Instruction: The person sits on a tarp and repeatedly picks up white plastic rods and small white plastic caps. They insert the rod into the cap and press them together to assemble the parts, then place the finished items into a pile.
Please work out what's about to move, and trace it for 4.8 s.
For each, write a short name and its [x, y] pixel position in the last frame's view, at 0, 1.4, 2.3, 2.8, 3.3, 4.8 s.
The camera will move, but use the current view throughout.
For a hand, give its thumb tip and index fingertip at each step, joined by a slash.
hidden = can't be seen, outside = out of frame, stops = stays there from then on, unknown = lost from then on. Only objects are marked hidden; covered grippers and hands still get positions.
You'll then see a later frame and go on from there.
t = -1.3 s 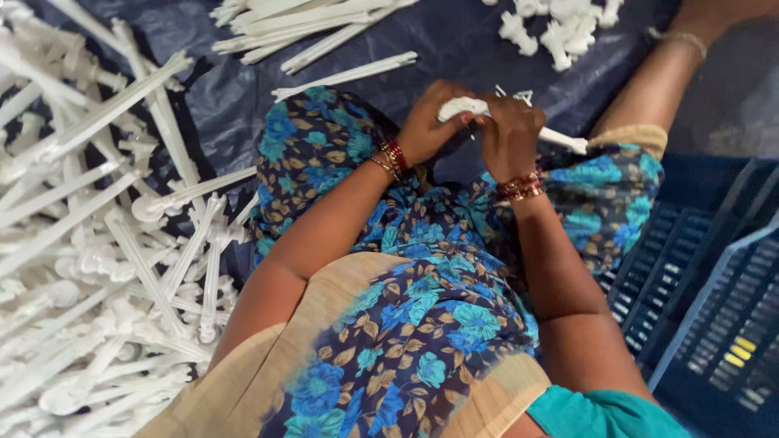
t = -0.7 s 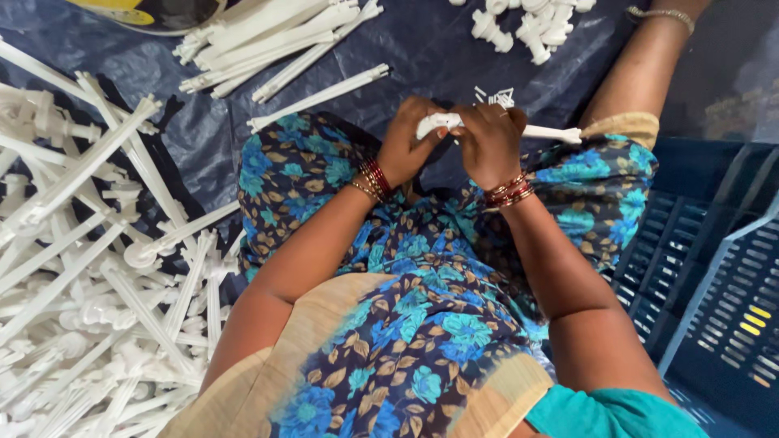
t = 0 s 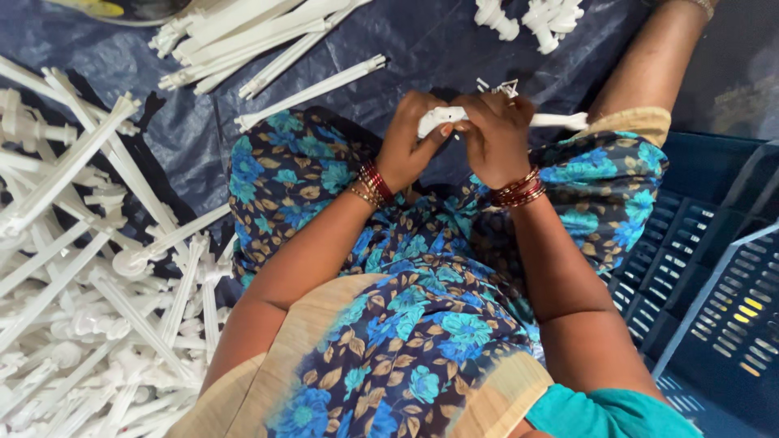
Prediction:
white plastic rod: [521, 119] [496, 29] [527, 43] [543, 35] [511, 29] [407, 72]
white plastic cap: [437, 119] [393, 92] [432, 87] [433, 100] [438, 90] [367, 83]
left hand: [450, 127]/[443, 106] [394, 85]/[397, 78] [424, 89]/[429, 92] [426, 93]/[432, 95] [427, 81]/[435, 76] [362, 80]/[362, 78]
right hand: [463, 123]/[454, 105] [471, 108]/[473, 103] [441, 104]/[450, 96] [441, 100]/[449, 95] [446, 93]/[451, 90] [366, 112]/[384, 80]

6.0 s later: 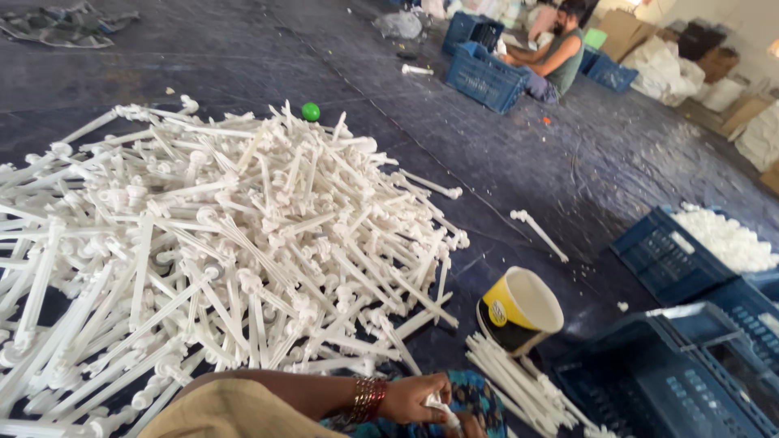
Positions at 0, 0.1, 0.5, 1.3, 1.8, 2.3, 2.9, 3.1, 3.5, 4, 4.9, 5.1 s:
white plastic rod: [454, 422] [454, 424] [469, 341] hidden hidden hidden hidden hidden hidden hidden hidden hidden
white plastic cap: [435, 403] [432, 397] [413, 339] hidden hidden hidden hidden hidden hidden hidden hidden hidden
white plastic cap: hidden hidden hidden hidden hidden hidden outside outside [446, 348] [419, 341] [369, 329] [416, 367]
left hand: [445, 421]/[445, 403] [444, 413]/[443, 401] [421, 337]/[420, 337] [448, 352]/[435, 320] [517, 423]/[523, 415] outside outside outside [461, 344]/[467, 348] unknown
right hand: [445, 410]/[451, 390] [445, 403]/[451, 380] [518, 329]/[520, 295] outside outside/[546, 437] [521, 393]/[521, 375] outside outside outside [236, 388]/[230, 372] [291, 360]/[290, 344] [319, 378]/[317, 361]

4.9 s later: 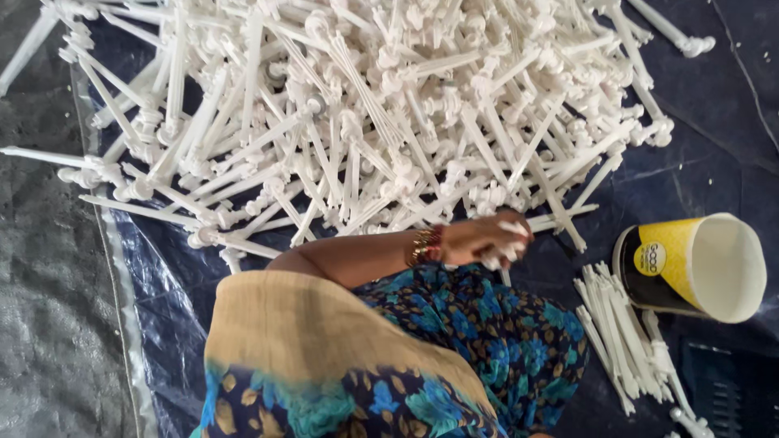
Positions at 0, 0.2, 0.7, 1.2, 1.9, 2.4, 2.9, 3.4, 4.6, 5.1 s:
white plastic cap: [504, 243] [542, 309] [591, 357] [691, 431] outside outside outside outside outside [663, 430]
left hand: [517, 241]/[524, 242] [556, 322]/[561, 321] [617, 369]/[615, 374] outside outside outside outside outside outside [671, 430]/[662, 430]
right hand: [405, 233]/[407, 215] [428, 263]/[431, 245] [579, 373]/[598, 364] outside outside outside outside outside outside outside

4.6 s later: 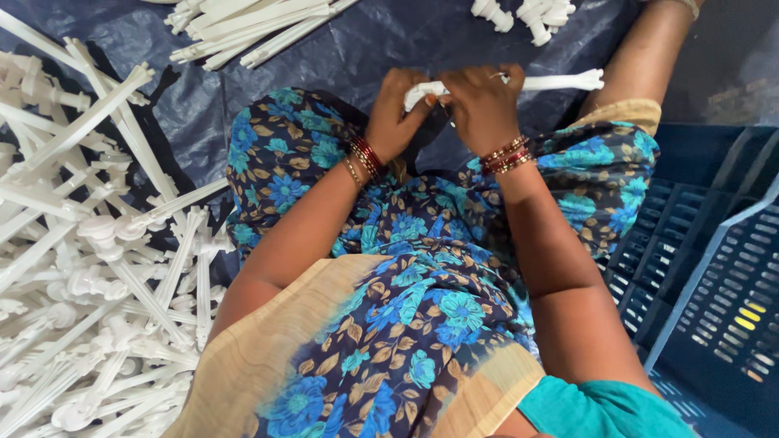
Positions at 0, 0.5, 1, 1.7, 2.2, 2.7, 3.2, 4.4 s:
white plastic rod: [520, 84] [487, 35] [511, 58] [507, 64] [520, 24] [530, 20] [525, 22] [508, 110]
white plastic cap: [422, 92] [398, 78] [423, 96] [421, 100] [418, 88] [427, 90] [426, 83] [432, 87]
left hand: [425, 96]/[424, 82] [396, 72]/[400, 74] [420, 79]/[423, 82] [421, 87]/[421, 99] [409, 75]/[418, 74] [420, 73]/[428, 75] [430, 69]/[429, 72] [435, 72]/[434, 73]
right hand: [447, 92]/[440, 79] [490, 97]/[490, 100] [478, 136]/[483, 132] [483, 132]/[488, 127] [441, 106]/[442, 97] [437, 89]/[439, 85] [440, 85]/[440, 89] [434, 102]/[447, 81]

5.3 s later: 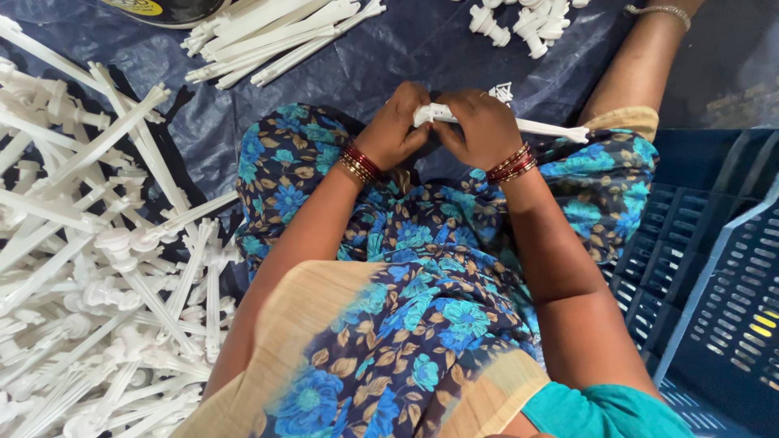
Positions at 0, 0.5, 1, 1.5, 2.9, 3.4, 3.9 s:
white plastic rod: [514, 124] [520, 129] [408, 73] hidden hidden hidden hidden
white plastic cap: [428, 114] [429, 118] [289, 56] hidden hidden hidden hidden
white plastic cap: hidden hidden hidden outside [417, 84] [406, 101] [401, 96]
white plastic rod: hidden hidden hidden hidden [462, 65] [441, 84] [428, 87]
left hand: [429, 126]/[427, 101] [429, 126]/[431, 100] [392, 91]/[379, 82] [392, 99]/[379, 95] [423, 114]/[413, 78] [397, 82]/[419, 86] [420, 108]/[409, 84]
right hand: [438, 126]/[441, 100] [439, 127]/[448, 111] [479, 96]/[473, 74] [319, 15]/outside [449, 73]/[445, 69] [430, 100]/[439, 73] [424, 106]/[425, 83]

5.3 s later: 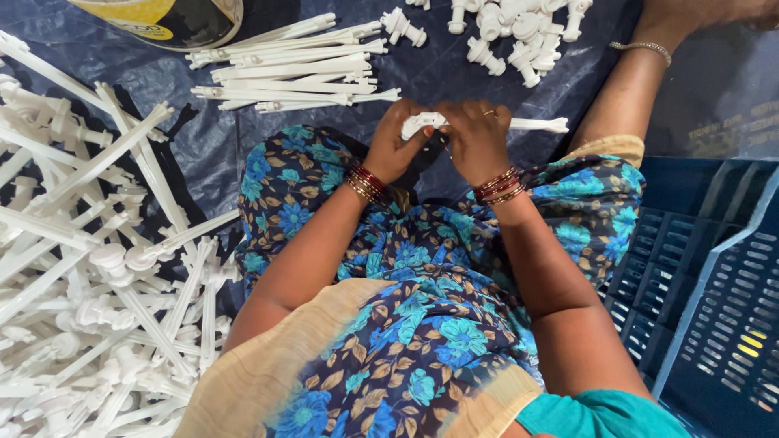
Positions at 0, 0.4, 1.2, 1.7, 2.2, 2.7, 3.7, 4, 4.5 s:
white plastic cap: [420, 124] [420, 125] [418, 121] [420, 127] [396, 115] [401, 131] [412, 128] stops
white plastic rod: [502, 123] [514, 116] [502, 116] [510, 112] [445, 75] [453, 67] [482, 71] [482, 70] [497, 96]
left hand: [431, 129]/[425, 114] [429, 130]/[422, 116] [429, 126]/[422, 114] [431, 132]/[422, 116] [398, 106]/[398, 112] [394, 105]/[399, 107] [408, 113]/[413, 119] [408, 115]/[411, 121] [415, 120]/[415, 117]
right hand: [447, 127]/[438, 109] [453, 128]/[437, 110] [447, 122]/[434, 104] [455, 127]/[435, 112] [498, 108]/[498, 107] [471, 113]/[472, 110] [424, 127]/[425, 129] [426, 128]/[427, 130] [420, 142]/[437, 123]

